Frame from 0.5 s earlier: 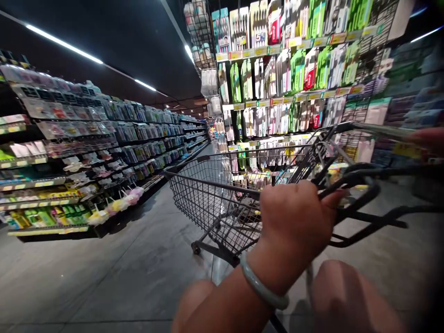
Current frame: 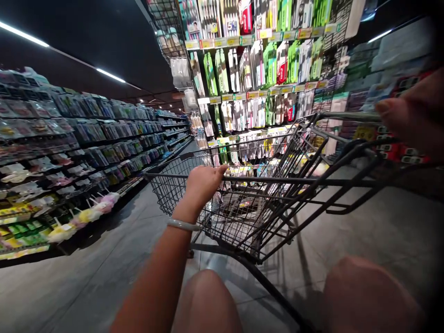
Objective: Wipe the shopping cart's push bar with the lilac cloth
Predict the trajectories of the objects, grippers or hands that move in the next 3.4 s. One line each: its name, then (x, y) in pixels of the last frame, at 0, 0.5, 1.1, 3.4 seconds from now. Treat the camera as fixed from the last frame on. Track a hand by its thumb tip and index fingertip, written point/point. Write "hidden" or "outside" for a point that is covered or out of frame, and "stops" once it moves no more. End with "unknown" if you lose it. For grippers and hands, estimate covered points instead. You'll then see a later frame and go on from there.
black wire shopping cart: (250, 194) (254, 192) (258, 193) (264, 181)
lilac cloth: hidden (368, 131) (320, 150) hidden
left hand: (231, 164)/(223, 183) (257, 158)/(241, 178) (267, 165)/(252, 178) (246, 163)/(239, 179)

